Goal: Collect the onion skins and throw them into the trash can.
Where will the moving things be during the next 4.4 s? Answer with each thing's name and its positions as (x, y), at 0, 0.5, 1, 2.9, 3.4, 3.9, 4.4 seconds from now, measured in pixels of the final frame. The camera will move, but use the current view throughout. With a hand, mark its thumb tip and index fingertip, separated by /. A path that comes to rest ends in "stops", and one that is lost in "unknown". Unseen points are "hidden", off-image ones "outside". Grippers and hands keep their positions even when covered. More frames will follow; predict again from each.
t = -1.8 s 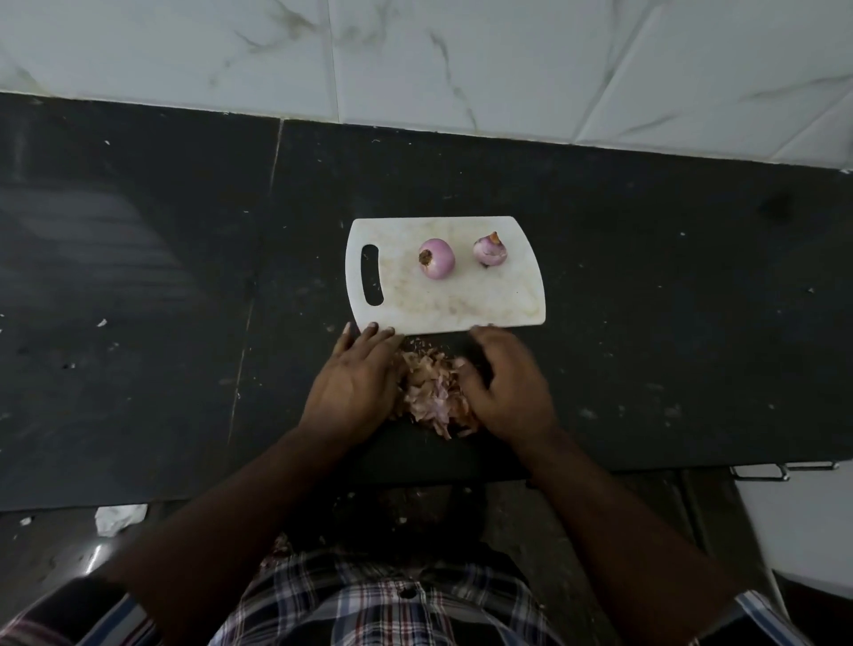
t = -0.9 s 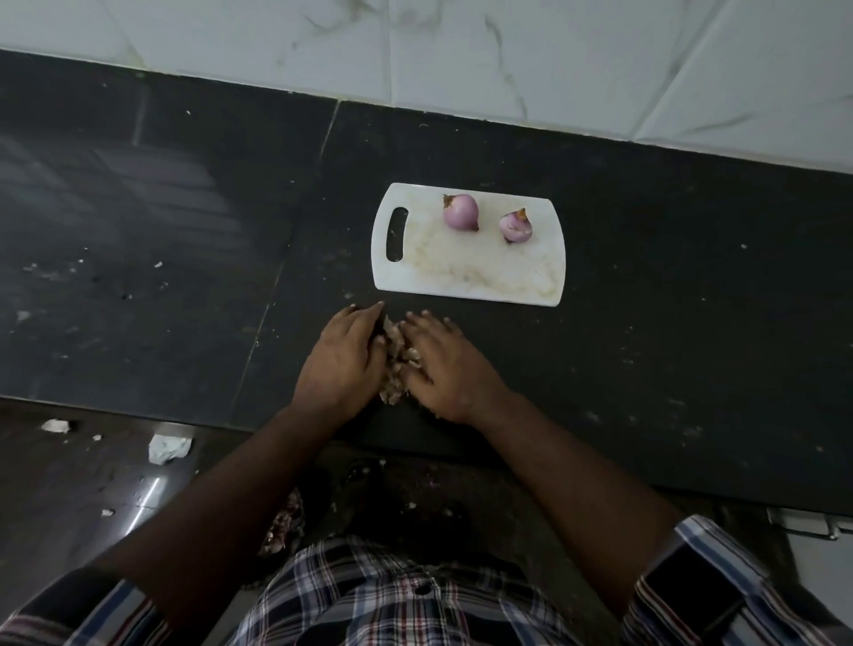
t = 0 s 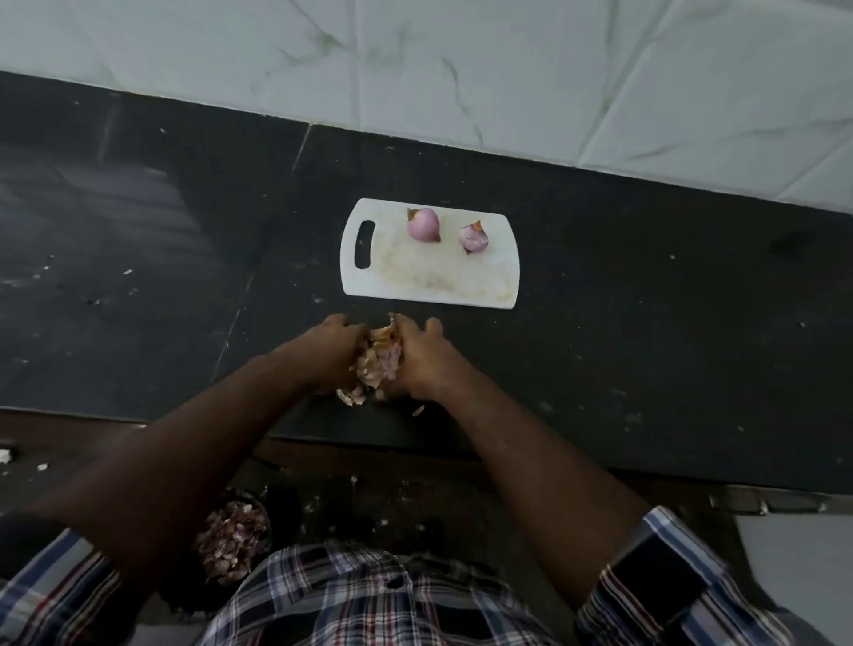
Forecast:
pile of onion skins: (377, 361) (368, 351) hidden hidden (303, 323) (293, 331) (291, 330)
left hand: (360, 384)/(366, 332) (367, 366)/(365, 364) (362, 344)/(361, 352) (357, 279)/(387, 275) (307, 292)/(296, 304) (294, 299)/(295, 302) (293, 299)/(291, 303)
right hand: (377, 396)/(396, 317) (355, 374)/(368, 344) (372, 347)/(373, 340) (337, 310)/(328, 294) (468, 330)/(485, 312) (384, 332)/(409, 309) (380, 335)/(398, 312)

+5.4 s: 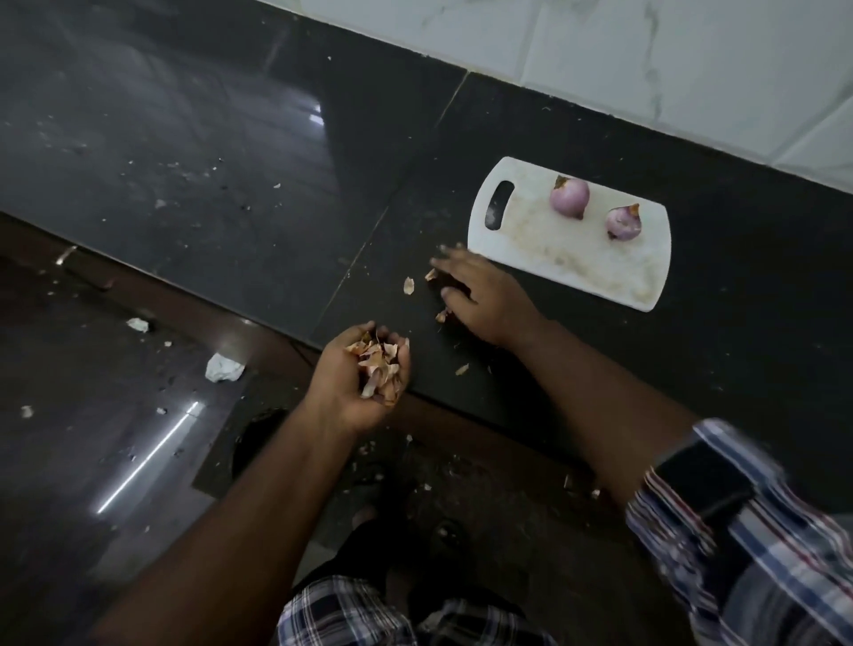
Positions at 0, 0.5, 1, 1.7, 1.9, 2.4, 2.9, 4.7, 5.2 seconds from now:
pile of onion skins: (377, 366) (411, 424) (438, 428) (436, 422) (430, 422) (417, 426) hidden (295, 449) (295, 449)
left hand: (378, 324)/(382, 331) (411, 416)/(421, 415) (432, 414)/(464, 409) (421, 397)/(452, 395) (424, 394)/(453, 396) (409, 391)/(426, 388) unknown
right hand: (448, 295)/(436, 265) (484, 318)/(469, 311) (449, 320)/(424, 307) (462, 344)/(447, 321) (420, 363)/(399, 346) (392, 392)/(371, 376) (369, 432)/(363, 408) (221, 456)/(229, 461) (197, 437)/(195, 450)

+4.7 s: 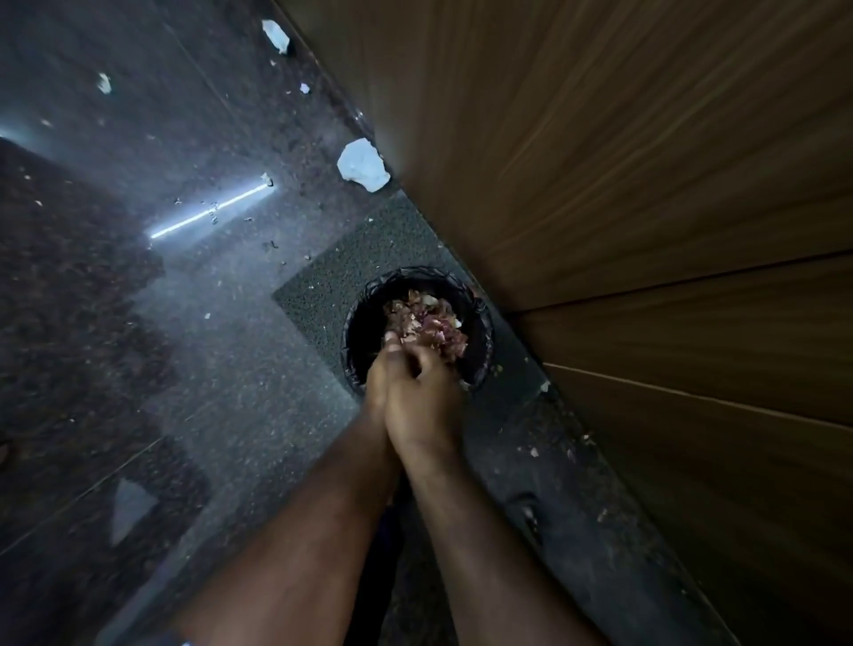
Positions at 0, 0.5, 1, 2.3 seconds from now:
right hand: (394, 337)/(394, 345) (441, 321)/(400, 332) unknown

